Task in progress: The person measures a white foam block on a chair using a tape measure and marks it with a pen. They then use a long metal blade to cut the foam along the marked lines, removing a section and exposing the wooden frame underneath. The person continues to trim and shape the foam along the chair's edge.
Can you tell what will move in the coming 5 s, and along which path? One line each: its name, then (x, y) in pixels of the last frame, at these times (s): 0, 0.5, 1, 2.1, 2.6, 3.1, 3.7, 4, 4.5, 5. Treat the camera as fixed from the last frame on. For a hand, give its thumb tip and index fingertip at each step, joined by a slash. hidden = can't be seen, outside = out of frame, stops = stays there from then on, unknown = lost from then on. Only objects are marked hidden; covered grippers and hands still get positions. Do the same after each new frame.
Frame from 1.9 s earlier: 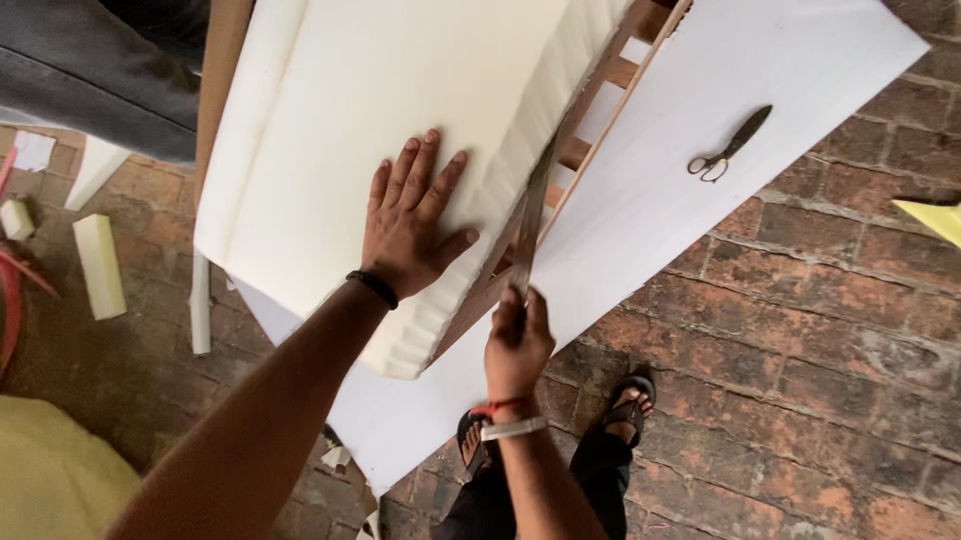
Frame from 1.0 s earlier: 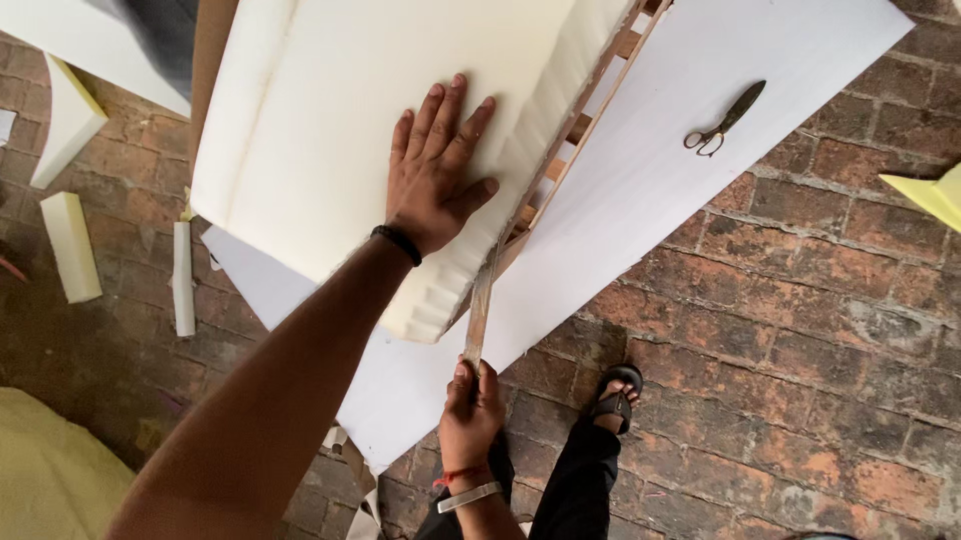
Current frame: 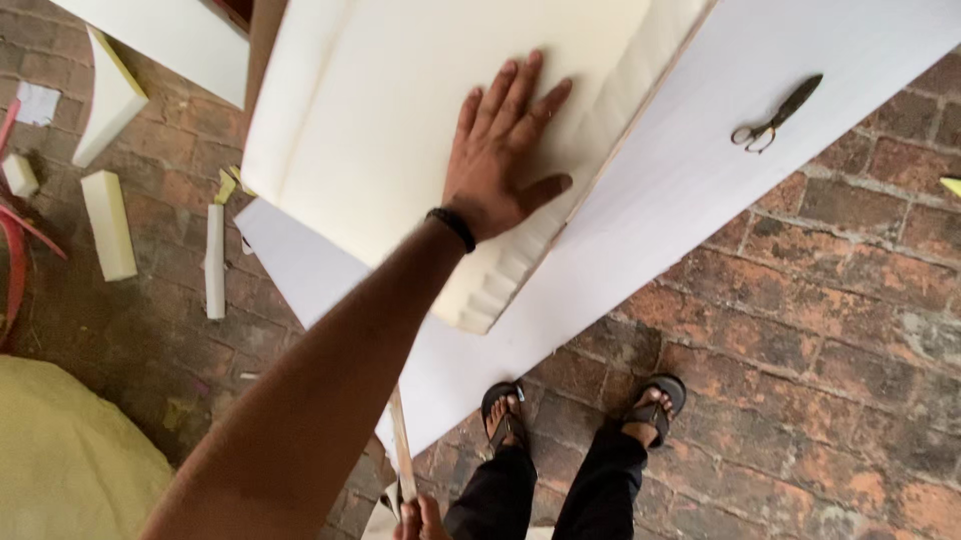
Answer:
long metal blade: (399, 428) (652, 363) (797, 156) (396, 88) (295, 84) (251, 131) (240, 131) (227, 175) (286, 92) outside
left hand: (567, 181)/(566, 80) (584, 228)/(521, 86) (521, 191)/(512, 89) (426, 254)/(402, 278) (309, 192)/(309, 226) (287, 181)/(311, 195) (277, 191)/(302, 203) (279, 196)/(303, 208) (298, 216)/(317, 224) outside/(349, 74)
right hand: (410, 453)/(411, 447) (628, 404)/(634, 398) (819, 277)/(824, 267) (491, 79)/(514, 94) (367, 11)/(381, 13) (281, 39)/(275, 30) (257, 51)/(262, 41) (252, 97)/(264, 83) outside outside

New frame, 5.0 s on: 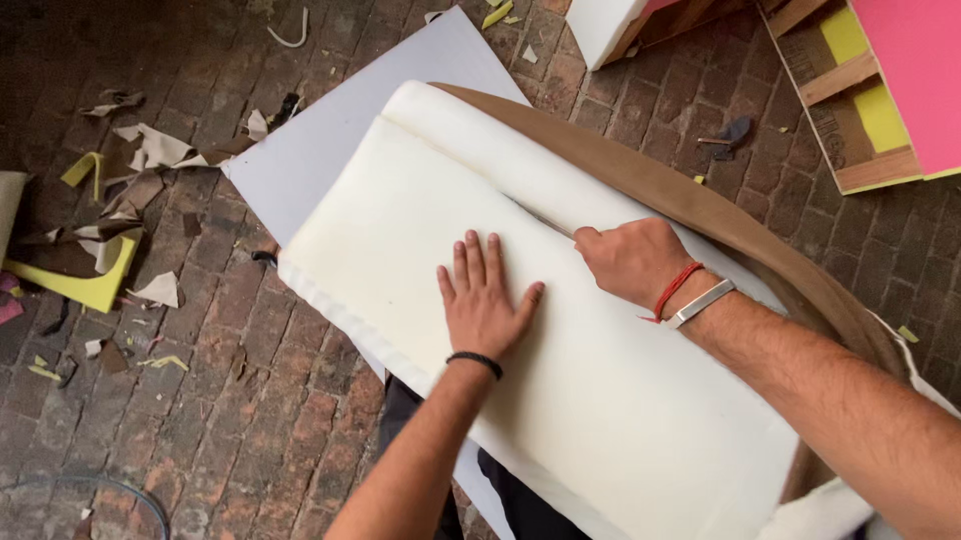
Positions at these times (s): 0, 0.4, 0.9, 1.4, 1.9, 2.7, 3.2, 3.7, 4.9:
long metal blade: (541, 219) (633, 280) (712, 336) (802, 388) (785, 372) (885, 148) (817, 495) (838, 526) (831, 526)
white foam sheet: (526, 330) (526, 330) (526, 330) (526, 330) (526, 330) (526, 330) (526, 330) (526, 330) (513, 360)
left hand: (536, 282)/(484, 234) (515, 277)/(467, 229) (511, 277)/(463, 233) (509, 280)/(463, 236) (506, 279)/(461, 236) (722, 396)/(734, 364) (722, 415)/(721, 389) (707, 426)/(704, 405) (664, 417)/(648, 404)
right hand: (589, 248)/(599, 254) (707, 329)/(717, 330) (835, 408)/(832, 403) outside/(955, 478) outside outside/(926, 296) outside outside (634, 468)/(683, 436)

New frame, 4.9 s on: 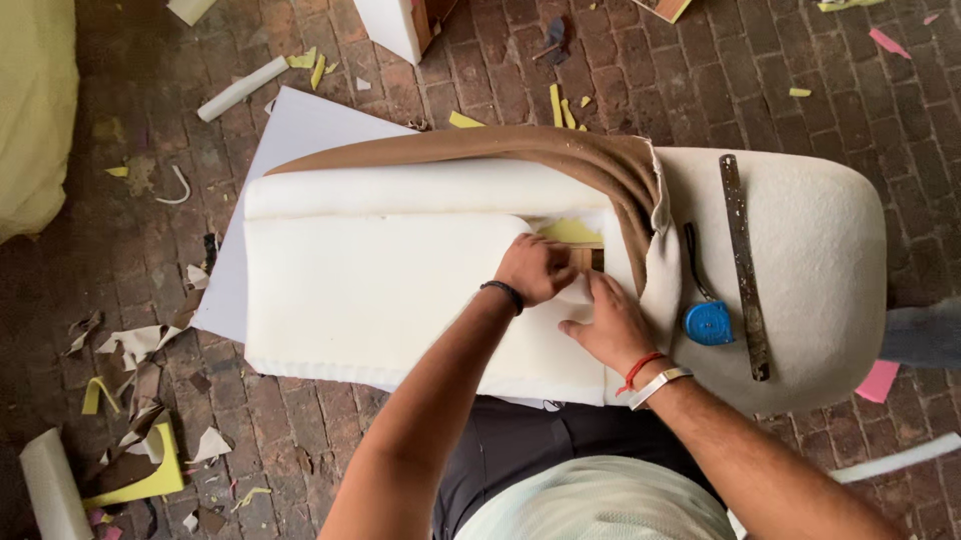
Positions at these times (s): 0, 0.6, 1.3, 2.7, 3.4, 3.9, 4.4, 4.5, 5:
long metal blade: (743, 267) (743, 267) (743, 267) (562, 326) (524, 389) (521, 351) (518, 383) (517, 359) (502, 367)
white foam sheet: (420, 300) (422, 304) (425, 324) (438, 310) (428, 325) (431, 320) (420, 323) (418, 321) (417, 314)
left hand: (570, 271)/(557, 270) (567, 290)/(572, 278) (563, 346)/(574, 336) (520, 310)/(508, 249) (497, 308)/(509, 242) (494, 306)/(492, 232) (486, 309)/(493, 238) (484, 310)/(493, 239) (472, 300)/(491, 231)
right hand: (563, 318)/(582, 274) (573, 360)/(594, 315) (539, 376)/(561, 347) (585, 408)/(574, 405) (525, 445)/(518, 446) (522, 414)/(517, 416) (519, 421)/(518, 423) (515, 420)/(515, 421) (495, 430)/(494, 432)

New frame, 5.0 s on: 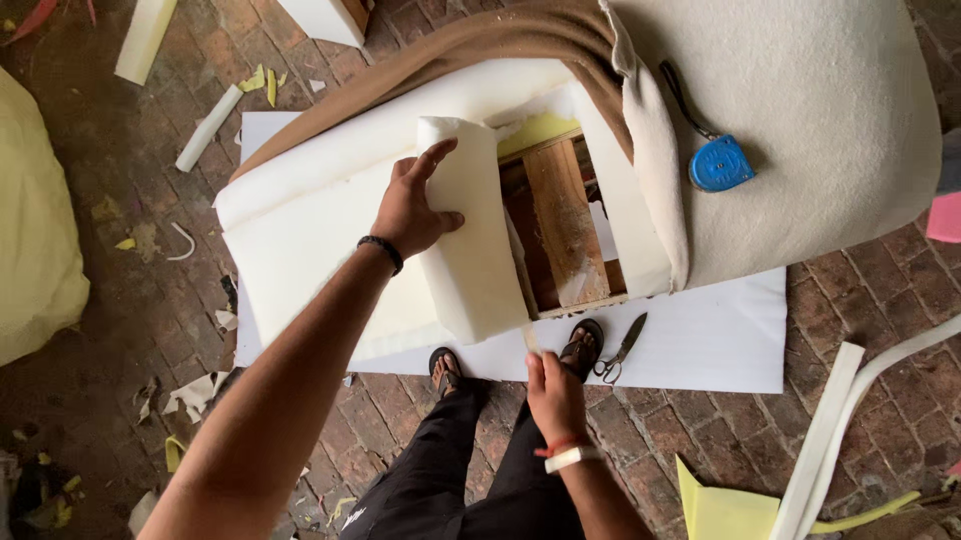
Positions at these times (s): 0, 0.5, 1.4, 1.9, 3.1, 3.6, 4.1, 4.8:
long metal blade: (522, 300) (526, 353) (574, 187) (534, 155) (542, 174) (653, 220) (530, 233) (537, 246)
white foam sheet: (390, 247) (379, 257) (389, 254) (383, 251) (391, 270) stops
left hand: (459, 228)/(453, 145) (447, 226)/(445, 143) (471, 230)/(458, 153) (485, 232)/(474, 158) (443, 260)/(424, 201) (447, 265)/(427, 202) (432, 250)/(413, 199) (431, 250)/(412, 198)
right hand: (533, 366)/(533, 369) (534, 386)/(537, 388) (625, 193)/(647, 199) (586, 133)/(613, 134) (597, 173)/(617, 181) (699, 309)/(697, 315) (541, 313)/(543, 308) (547, 326)/(547, 321)

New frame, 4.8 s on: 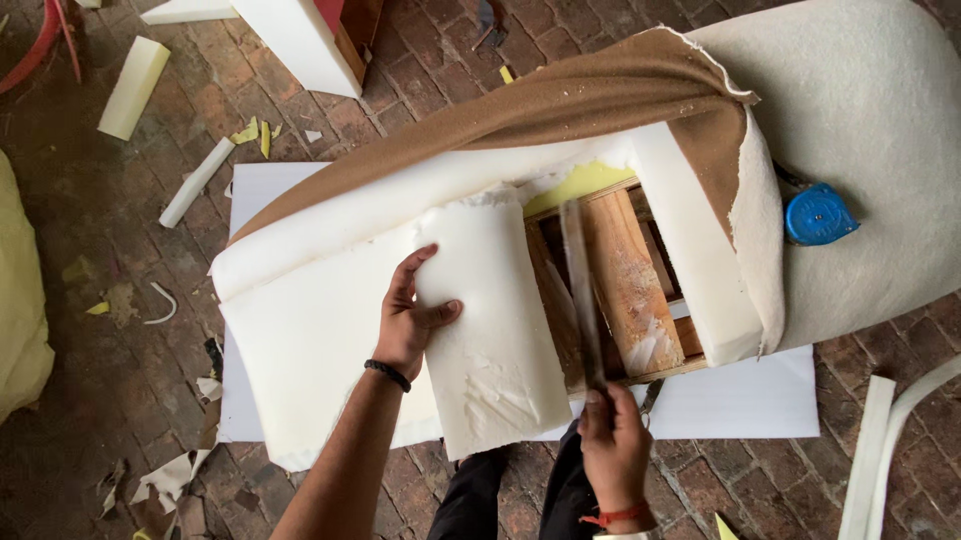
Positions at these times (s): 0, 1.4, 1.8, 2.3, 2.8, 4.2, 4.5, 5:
long metal blade: (583, 300) (620, 250) stops
white foam sheet: (420, 330) (420, 333) (417, 329) (397, 349) (377, 354) (397, 353) (408, 357) (408, 350)
left hand: (461, 308)/(437, 252) (467, 311)/(446, 264) (454, 314)/(442, 272) (420, 347)/(403, 325) (408, 380)/(380, 354) (368, 277)/(359, 242) (373, 282)/(357, 256) (360, 288)/(356, 275)
right hand: (591, 387)/(590, 380) (549, 197)/(544, 197) (518, 200)/(527, 196) (420, 239)/(447, 236) (404, 270)/(437, 243) (401, 289)/(403, 262) (386, 302)/(372, 234) (358, 311)/(381, 291)

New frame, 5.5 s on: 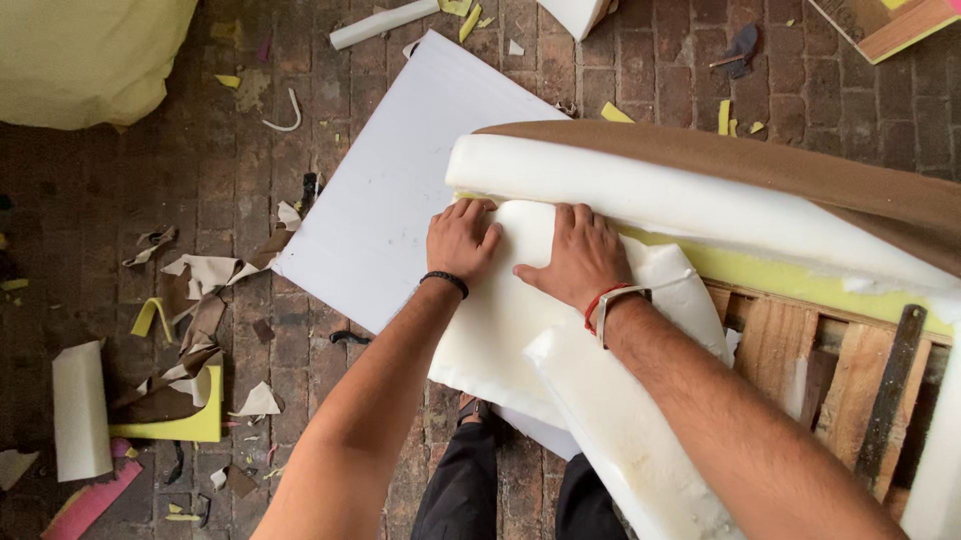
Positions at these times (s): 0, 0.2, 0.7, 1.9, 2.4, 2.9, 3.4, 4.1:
long metal blade: (889, 402) (889, 402) (889, 402) (889, 402) (889, 402) (889, 402) (866, 447) (758, 445)
white foam sheet: (563, 337) (566, 335) (571, 344) (573, 331) (568, 372) (577, 365) (561, 381) (573, 364)
left hand: (495, 231)/(491, 208) (498, 233)/(496, 206) (497, 246)/(491, 255) (465, 267)/(463, 278) (446, 322)/(445, 317) (586, 323)/(558, 276) (584, 394)/(661, 365) (668, 508)/(681, 419)
right hand: (522, 275)/(563, 205) (509, 275)/(536, 218) (513, 278)/(531, 262) (510, 284)/(491, 249) (537, 328)/(517, 288) (684, 356)/(680, 356) (799, 504)/(845, 510) (706, 510)/(696, 506)

